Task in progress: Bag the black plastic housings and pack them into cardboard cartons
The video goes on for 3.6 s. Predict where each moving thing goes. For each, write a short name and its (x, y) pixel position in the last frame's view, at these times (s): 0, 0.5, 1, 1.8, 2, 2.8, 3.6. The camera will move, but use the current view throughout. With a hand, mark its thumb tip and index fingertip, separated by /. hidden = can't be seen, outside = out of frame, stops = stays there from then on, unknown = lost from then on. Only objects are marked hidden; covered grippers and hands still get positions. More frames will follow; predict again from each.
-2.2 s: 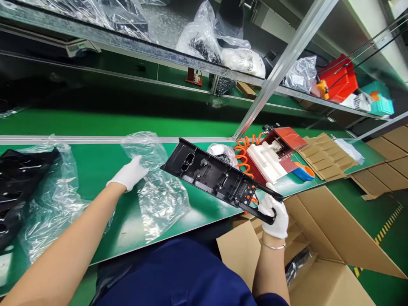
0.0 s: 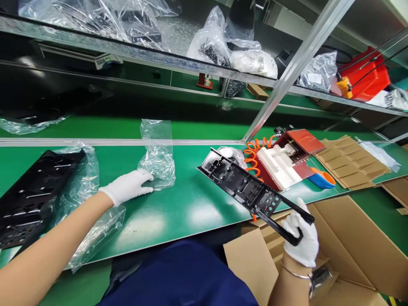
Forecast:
black plastic housing: (252, 193) (242, 197) (224, 199) (219, 198) (221, 193) (188, 192) (178, 178)
clear plastic bag: (157, 156) (157, 154) (151, 148) (150, 150) (144, 148) (150, 173) (172, 173)
left hand: (154, 190)/(153, 186) (154, 185)/(149, 188) (176, 171)/(174, 178) (183, 171)/(179, 178) (177, 167)/(173, 174) (209, 192)/(205, 198) (212, 212)/(210, 214)
right hand: (295, 215)/(298, 202) (287, 218)/(289, 202) (267, 213)/(268, 198) (256, 209)/(255, 197) (259, 209)/(260, 197) (231, 201)/(233, 189) unknown

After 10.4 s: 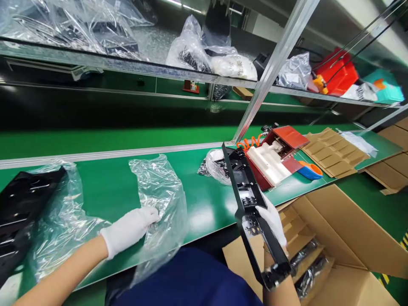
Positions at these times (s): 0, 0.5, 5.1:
black plastic housing: (252, 212) (191, 223) (160, 211)
left hand: (145, 224)/(157, 225) (138, 178)/(148, 173) unknown
right hand: (254, 204)/(251, 189) (215, 222)/(204, 205) (257, 213)/(240, 210)

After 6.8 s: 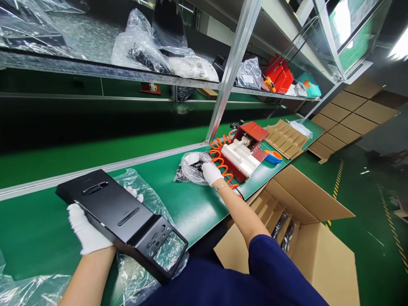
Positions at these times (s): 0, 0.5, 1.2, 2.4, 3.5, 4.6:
black plastic housing: (124, 221) (122, 223) (131, 225) (131, 226) (140, 225) (144, 223)
small black plastic insert: hidden hidden hidden (190, 171) (107, 188) (108, 186)
left hand: (77, 198)/(109, 186) (60, 206)/(105, 186) (67, 206)/(118, 186) (69, 210)/(121, 187) (93, 203)/(119, 186) (97, 201)/(122, 187)
right hand: (205, 171)/(201, 170) (205, 162)/(205, 163) (198, 165)/(200, 171) (191, 170)/(187, 166) (98, 187)/(105, 185) (105, 186)/(115, 184)

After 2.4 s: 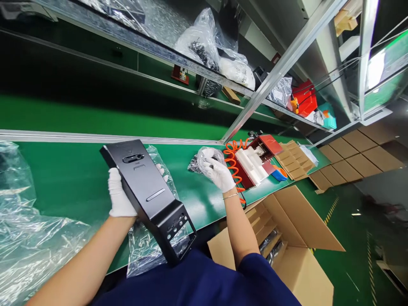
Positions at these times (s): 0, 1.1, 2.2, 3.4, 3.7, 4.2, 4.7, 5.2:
black plastic housing: (150, 198) (157, 199) stops
small black plastic insert: (209, 164) (139, 158) (138, 157) (141, 155) (139, 155) (139, 157) (139, 156) (134, 155)
left hand: (110, 168)/(149, 160) (124, 168)/(146, 160) (126, 167)/(147, 161) (122, 167)/(148, 158) (122, 167)/(149, 158) (126, 167)/(150, 161) stops
right hand: (211, 164)/(207, 159) (134, 155)/(138, 155) (137, 155)/(144, 156) (146, 155)/(144, 153) (142, 155)/(147, 155) (143, 158)/(147, 159) (140, 156)/(141, 157) (125, 153)/(130, 151)

